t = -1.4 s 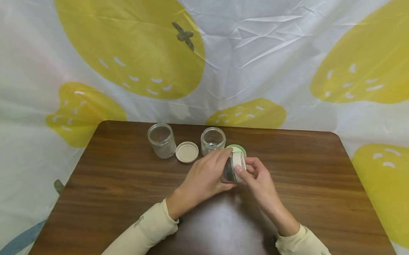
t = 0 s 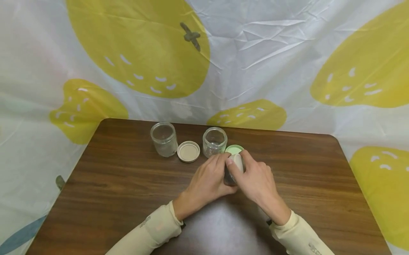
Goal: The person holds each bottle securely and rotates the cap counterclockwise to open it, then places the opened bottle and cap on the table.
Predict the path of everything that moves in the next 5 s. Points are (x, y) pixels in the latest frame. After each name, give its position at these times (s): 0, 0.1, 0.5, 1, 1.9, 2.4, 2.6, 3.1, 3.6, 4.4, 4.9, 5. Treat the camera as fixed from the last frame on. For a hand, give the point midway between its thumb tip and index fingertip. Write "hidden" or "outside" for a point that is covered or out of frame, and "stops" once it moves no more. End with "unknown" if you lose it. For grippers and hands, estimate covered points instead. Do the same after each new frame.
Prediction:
right hand: (234, 159) (234, 159) (233, 165) (236, 165) (233, 167) (240, 155) (245, 157) (238, 161) (237, 162) (234, 163) (243, 156) (242, 160)

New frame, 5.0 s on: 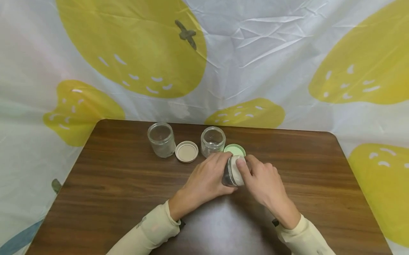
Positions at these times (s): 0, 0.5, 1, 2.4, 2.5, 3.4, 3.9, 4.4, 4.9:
glass jar with dark base: (226, 173) (225, 172) (225, 171) (224, 170) (224, 170) (218, 173) stops
cream screw cap: (238, 171) (238, 170) (239, 170) (246, 171) (247, 171) (242, 180) stops
left hand: (234, 169) (232, 168) (232, 168) (229, 169) (228, 168) (221, 171) stops
right hand: (241, 159) (235, 160) (235, 163) (244, 165) (245, 166) (244, 178) stops

